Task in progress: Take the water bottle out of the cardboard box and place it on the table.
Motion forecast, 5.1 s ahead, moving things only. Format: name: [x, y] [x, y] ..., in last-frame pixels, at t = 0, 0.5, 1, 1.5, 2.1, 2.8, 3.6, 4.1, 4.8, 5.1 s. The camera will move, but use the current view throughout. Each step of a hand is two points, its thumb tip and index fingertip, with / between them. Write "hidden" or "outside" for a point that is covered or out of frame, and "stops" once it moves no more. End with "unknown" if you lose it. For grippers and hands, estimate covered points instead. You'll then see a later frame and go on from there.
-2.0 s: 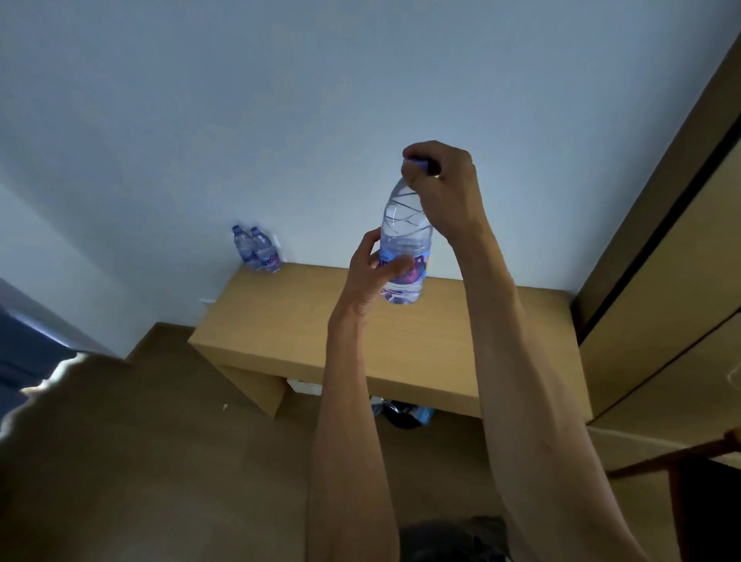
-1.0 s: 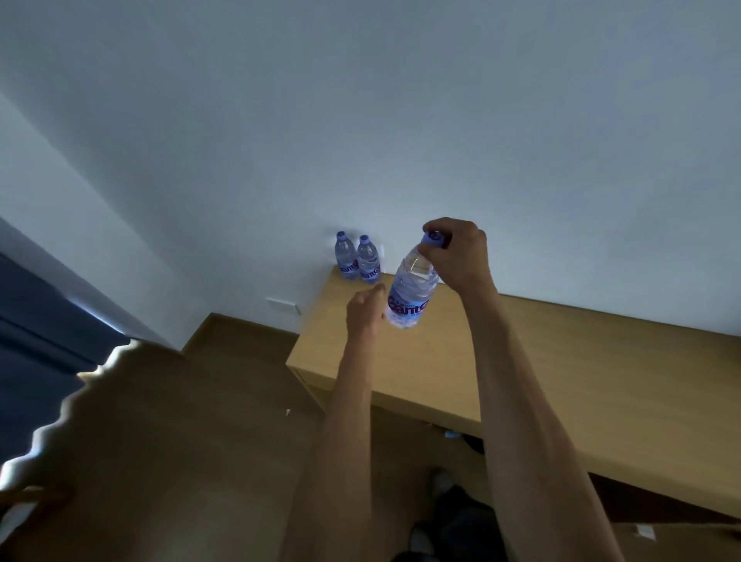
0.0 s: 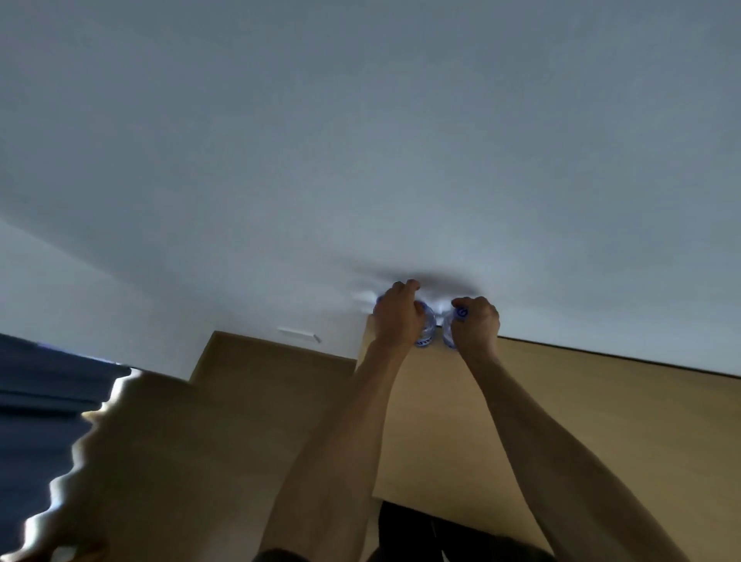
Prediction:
left hand: [414, 304]/[414, 287] [405, 310]/[408, 309] [410, 296]/[416, 280] [438, 310]/[446, 295] [738, 476]/outside outside unknown
right hand: [462, 320]/[456, 304] [451, 320]/[446, 306] [446, 296]/[441, 286] [477, 322]/[478, 305] outside unknown

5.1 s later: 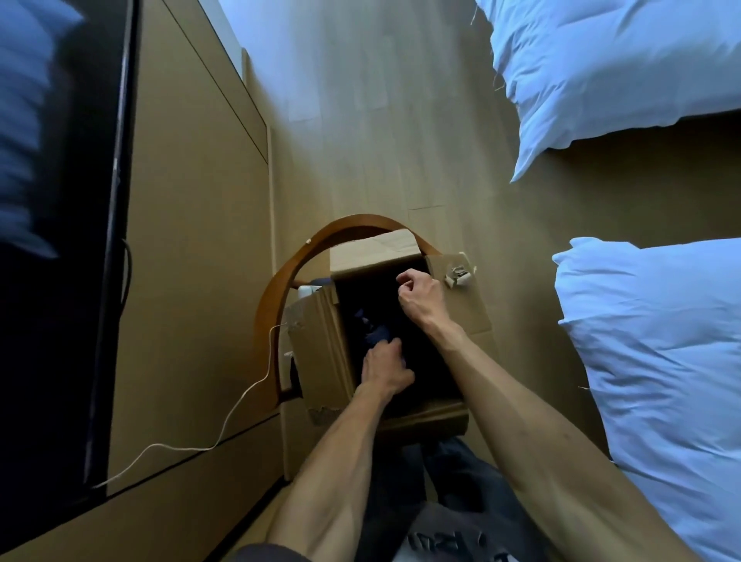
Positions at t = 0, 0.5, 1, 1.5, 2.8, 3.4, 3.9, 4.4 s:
clear water bottle with blue cap: hidden [342, 299] [283, 411] outside hidden hidden hidden hidden
left hand: [407, 372]/[401, 359] [347, 283]/[332, 275] [197, 370]/[243, 346] outside unknown
right hand: [407, 287]/[396, 280] [340, 306]/[322, 270] [215, 356]/[210, 321] unknown

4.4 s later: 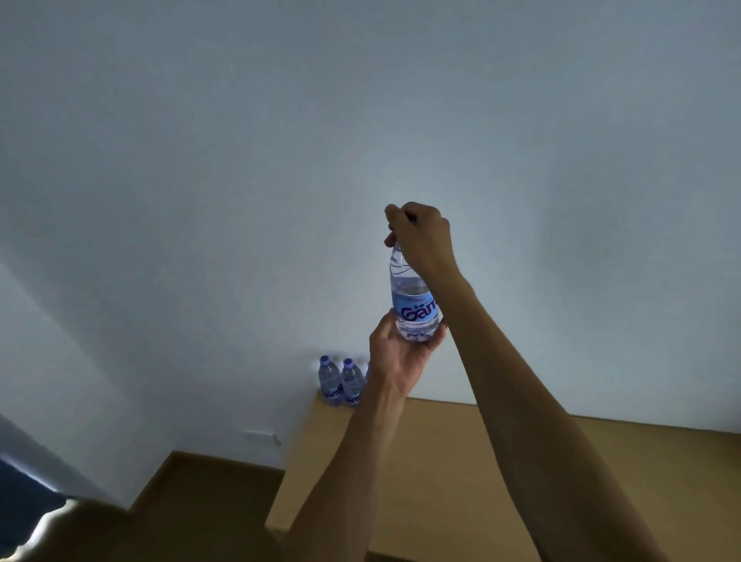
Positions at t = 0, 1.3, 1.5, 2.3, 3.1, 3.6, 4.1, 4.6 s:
clear water bottle with blue cap: [415, 293] [385, 335] [389, 331] [409, 366] [390, 381] [394, 381] [394, 381] hidden
left hand: [405, 311]/[424, 307] [367, 345]/[392, 357] [373, 345]/[395, 351] [366, 349]/[367, 347] [353, 351]/[361, 345] [381, 341]/[389, 338] [521, 392]/[530, 386] outside
right hand: [393, 210]/[396, 236] [365, 284]/[392, 279] [376, 282]/[395, 281] [404, 347]/[410, 342] [388, 358]/[394, 357] [404, 339]/[405, 338] [558, 385]/[567, 381] outside

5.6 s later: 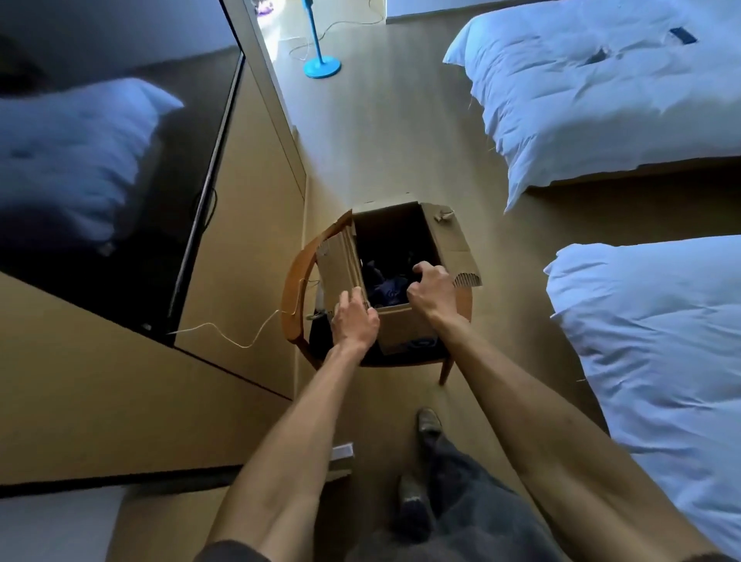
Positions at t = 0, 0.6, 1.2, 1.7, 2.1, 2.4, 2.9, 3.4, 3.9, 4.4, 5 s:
clear water bottle with blue cap: hidden hidden hidden hidden [382, 248] [379, 193] [318, 119] [248, 223] outside hidden hidden
left hand: [369, 306]/[357, 288] [370, 235]/[369, 224] [353, 237]/[350, 219] [354, 238]/[349, 218] [355, 231]/[358, 220] [357, 215]/[362, 221] [310, 157]/[339, 151] [235, 272]/[272, 239] outside unknown
right hand: [419, 283]/[416, 268] [389, 238]/[391, 235] [366, 256]/[368, 259] [368, 255]/[368, 261] [385, 237]/[380, 234] [380, 175]/[372, 170] [289, 56]/[286, 36] [191, 118]/[158, 98] unknown

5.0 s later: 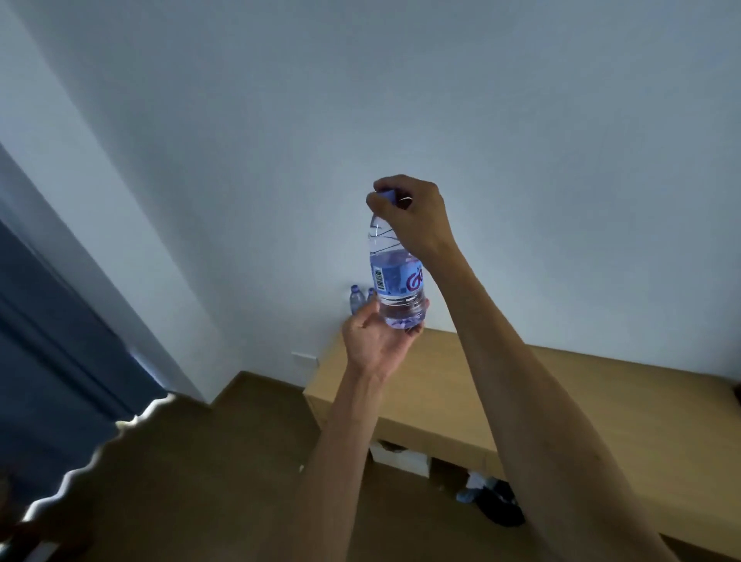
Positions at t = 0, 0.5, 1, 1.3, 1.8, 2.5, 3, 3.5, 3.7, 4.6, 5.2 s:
clear water bottle with blue cap: [397, 264] [427, 233] [432, 219] [433, 215] [424, 215] [408, 272] [421, 304] [426, 310] stops
left hand: [389, 296]/[407, 285] [429, 251]/[441, 248] [431, 238]/[437, 232] [429, 240]/[419, 232] [389, 242]/[418, 245] [395, 292]/[406, 300] [388, 287]/[392, 285] [402, 283]/[404, 278] [399, 286]/[403, 282] [403, 281]/[410, 278] [480, 290]/[491, 287]
right hand: [374, 198]/[375, 193] [404, 162]/[401, 170] [416, 149]/[412, 159] [428, 156]/[426, 144] [438, 156]/[426, 146] [396, 235]/[403, 231] [420, 281]/[419, 277] [427, 293]/[428, 290] [427, 295]/[428, 292] [425, 287]/[430, 288] [504, 296]/[512, 294]

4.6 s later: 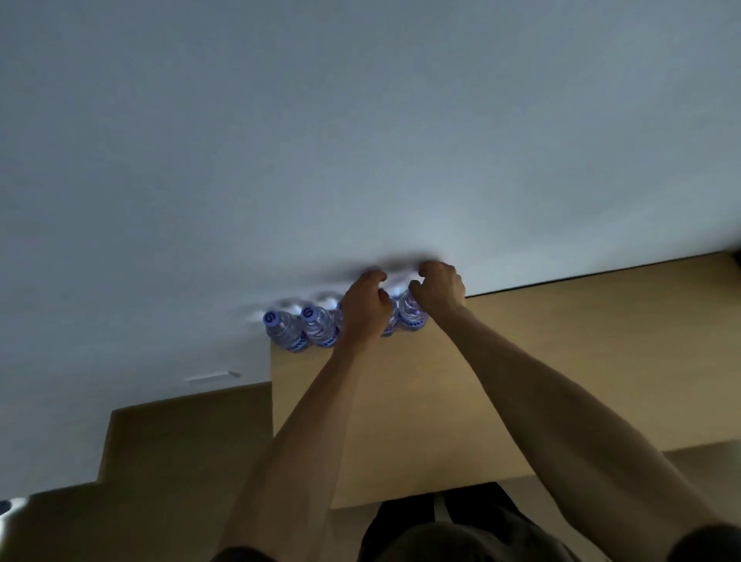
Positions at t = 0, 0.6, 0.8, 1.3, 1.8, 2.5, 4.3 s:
left hand: [378, 292]/[382, 276] [559, 297]/[571, 281] outside outside outside outside outside
right hand: [418, 286]/[422, 280] [613, 304]/[611, 287] outside outside outside outside outside

